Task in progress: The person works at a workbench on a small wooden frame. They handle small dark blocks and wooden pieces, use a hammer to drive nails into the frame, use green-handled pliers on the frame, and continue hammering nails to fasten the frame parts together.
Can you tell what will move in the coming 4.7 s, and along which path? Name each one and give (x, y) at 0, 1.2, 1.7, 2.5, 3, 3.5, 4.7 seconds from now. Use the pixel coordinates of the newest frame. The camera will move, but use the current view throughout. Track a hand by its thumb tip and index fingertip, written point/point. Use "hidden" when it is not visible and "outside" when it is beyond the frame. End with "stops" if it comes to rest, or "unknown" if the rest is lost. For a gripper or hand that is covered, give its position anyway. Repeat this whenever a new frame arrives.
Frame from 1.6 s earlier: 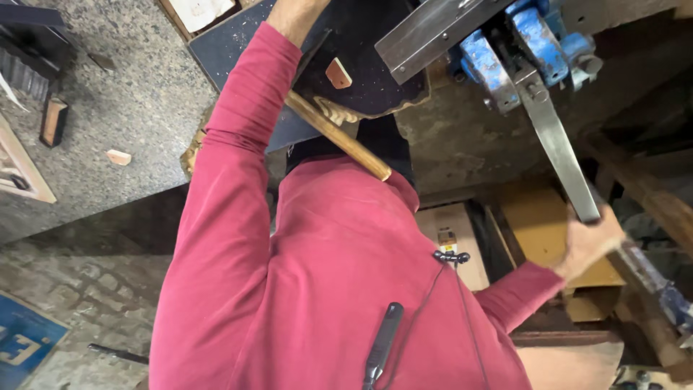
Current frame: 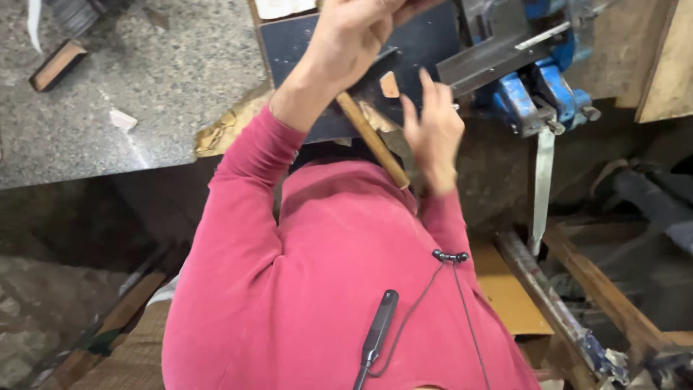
small wooden block with white edges: (390, 85) (316, 127) (279, 133) (255, 149) (326, 122) (309, 161) (268, 179)
dark bent steel loop: hidden (332, 70) (320, 86) (279, 112) (348, 86) (339, 119) (301, 139)
right hand: (410, 106)/(427, 82) (336, 108)/(385, 87) (304, 116)/(342, 100) (305, 127)/(325, 112) (354, 131)/(389, 82) (343, 175)/(377, 130) (315, 189)/(351, 143)

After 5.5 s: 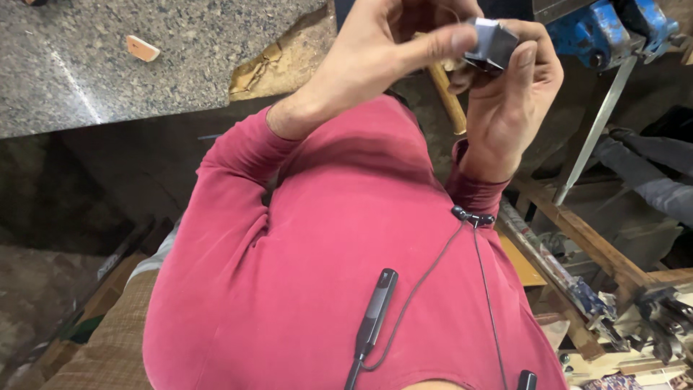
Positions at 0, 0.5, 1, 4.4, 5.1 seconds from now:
small wooden block with white edges: (500, 51) (434, 75) (418, 97) outside (18, 31)
dark bent steel loop: (489, 43) (428, 56) (410, 73) outside (13, 28)
wooden-handled hammer: (444, 89) (444, 89) (444, 89) (284, 35) (201, 49)
left hand: (461, 38)/(468, 19) (406, 63)/(410, 42) (382, 80)/(384, 70) outside (62, 63)/outside
right hand: (528, 57)/(500, 35) (458, 89)/(456, 47) (438, 99)/(436, 55) (260, 35)/outside (165, 69)/(171, 27)

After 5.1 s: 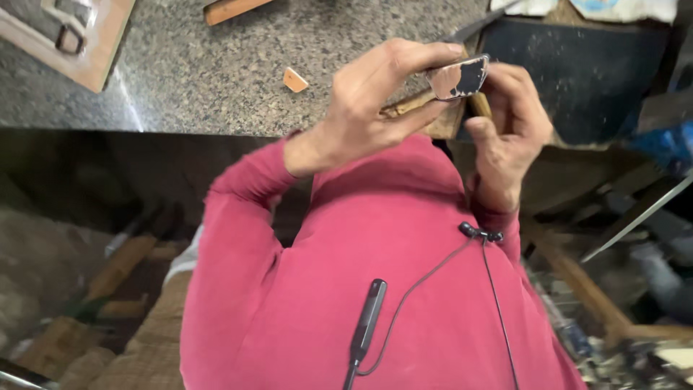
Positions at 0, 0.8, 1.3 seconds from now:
small wooden block with white edges: (458, 79) (485, 142) (568, 144)
dark bent steel loop: (455, 76) (488, 133) (565, 133)
left hand: (440, 99)/(448, 52) (482, 148)/(492, 126) (550, 146)/(552, 135)
right hand: (466, 108)/(483, 78) (501, 138)/(497, 133) (580, 149)/(582, 130)

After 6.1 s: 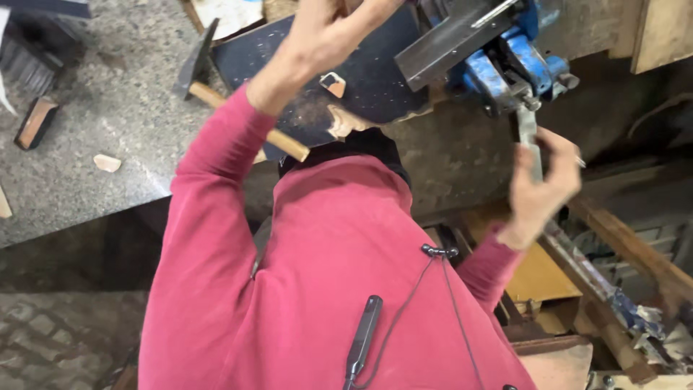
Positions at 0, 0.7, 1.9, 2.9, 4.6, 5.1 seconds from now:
small wooden block with white edges: (334, 85) (313, 121) (241, 183) hidden hidden hidden
dark bent steel loop: hidden (247, 108) (236, 113) (175, 69) hidden hidden
metal lever of blue bending machine: (531, 157) (548, 176) stops
right hand: (512, 151)/(529, 140) (301, 141)/(312, 110) (273, 129)/(263, 126) (393, 186)/(386, 190) unknown

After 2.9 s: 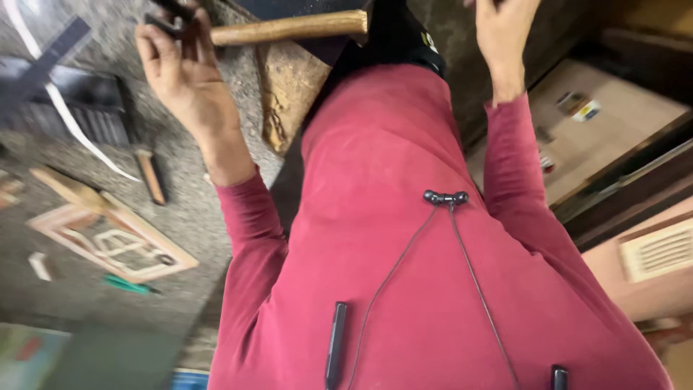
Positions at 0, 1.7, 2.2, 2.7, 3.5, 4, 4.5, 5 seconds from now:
small wooden block with white edges: hidden hidden hidden outside (403, 15) (173, 89) (115, 106) (106, 167)
dark bent steel loop: (171, 15) hidden hidden hidden (324, 60) (141, 78) (108, 114) (110, 171)
left hand: (154, 34)/(163, 15) outside unknown

